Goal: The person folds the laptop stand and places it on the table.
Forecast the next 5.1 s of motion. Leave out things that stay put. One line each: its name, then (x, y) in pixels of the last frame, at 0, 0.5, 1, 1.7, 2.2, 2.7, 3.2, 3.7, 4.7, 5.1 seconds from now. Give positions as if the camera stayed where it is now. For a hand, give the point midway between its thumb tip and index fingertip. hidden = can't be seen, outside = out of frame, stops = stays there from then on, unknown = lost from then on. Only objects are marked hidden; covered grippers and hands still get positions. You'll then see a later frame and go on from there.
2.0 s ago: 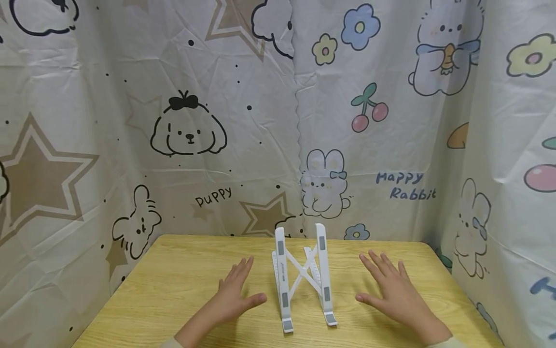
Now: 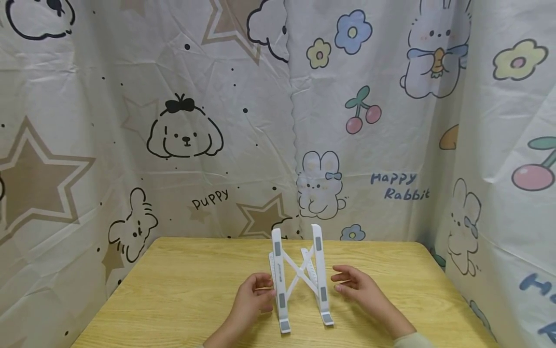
right hand: (332, 273) (324, 276) (322, 279) (322, 283) (321, 287) (322, 288) (320, 287) (320, 286) (315, 285) (313, 284)

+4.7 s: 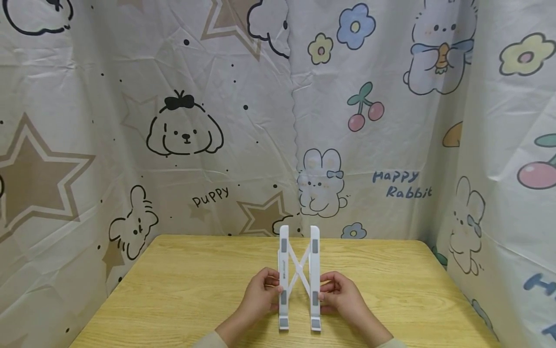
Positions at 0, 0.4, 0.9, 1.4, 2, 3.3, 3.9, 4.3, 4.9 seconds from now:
white folding laptop stand: (299, 274) (300, 273) (299, 273) (299, 273) (299, 274) (300, 276) (304, 275) (308, 275) (314, 276)
left hand: (282, 279) (283, 279) (286, 279) (288, 278) (291, 279) (296, 302) (297, 298) stops
right hand: (316, 284) (314, 283) (311, 283) (308, 283) (306, 283) (311, 228) (310, 229) (315, 229) (322, 232)

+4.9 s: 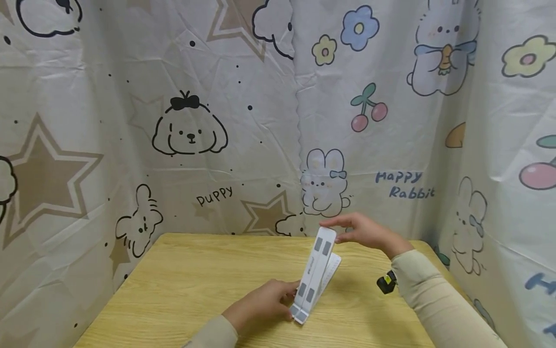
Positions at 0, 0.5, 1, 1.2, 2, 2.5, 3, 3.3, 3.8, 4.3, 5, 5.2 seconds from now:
left hand: (300, 296) (305, 307) (299, 302) (294, 295) (286, 289) (299, 280) (323, 248) (330, 241) (332, 242) (331, 242) (331, 247) (331, 246)
right hand: (325, 231) (325, 232) (332, 238) (333, 239) (328, 239) (332, 240) (347, 258) (348, 271) (350, 283) (353, 296) (359, 301) (358, 307)

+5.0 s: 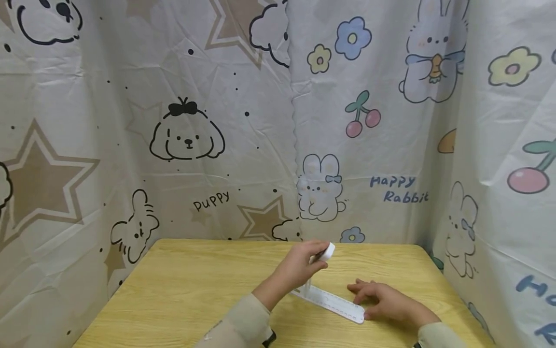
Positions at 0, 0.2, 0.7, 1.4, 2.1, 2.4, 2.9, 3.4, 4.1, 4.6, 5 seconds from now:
white folding laptop stand: (313, 288) (315, 287) (316, 289) (315, 290) (308, 292) (304, 292) (299, 292) stops
left hand: (327, 251) (327, 250) (326, 251) (324, 250) (319, 250) (312, 250) (301, 251) (296, 250) (289, 255) (287, 265) (289, 276)
right hand: (355, 305) (355, 311) (349, 309) (342, 314) (322, 318) (315, 319) (305, 321) (302, 320) (308, 292) (307, 280) (304, 279)

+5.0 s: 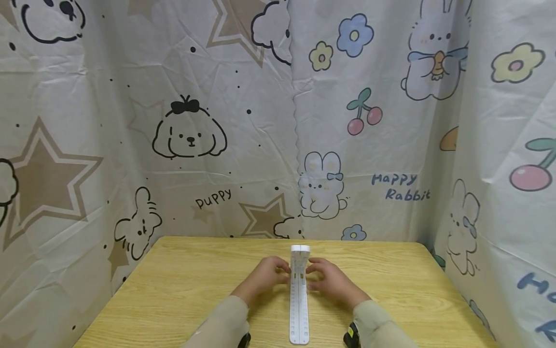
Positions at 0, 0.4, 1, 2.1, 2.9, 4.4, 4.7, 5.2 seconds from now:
left hand: (290, 274) (292, 278) (293, 280) (292, 281) (292, 273) (294, 263) (293, 265) (293, 269)
right hand: (305, 277) (303, 279) (304, 281) (303, 280) (304, 276) (301, 263) (302, 266) (301, 269)

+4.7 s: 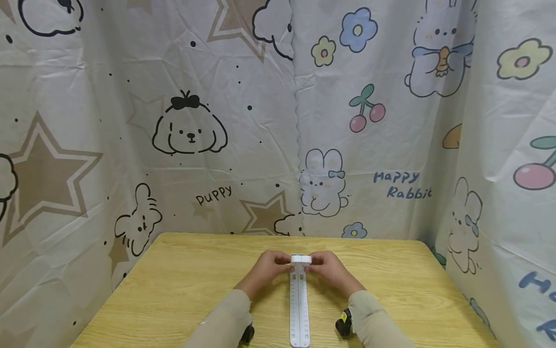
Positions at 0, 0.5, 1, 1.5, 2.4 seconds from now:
left hand: (294, 262) (294, 267) (295, 273) (294, 277) (294, 281)
right hand: (303, 264) (301, 266) (300, 271) (301, 274) (299, 279)

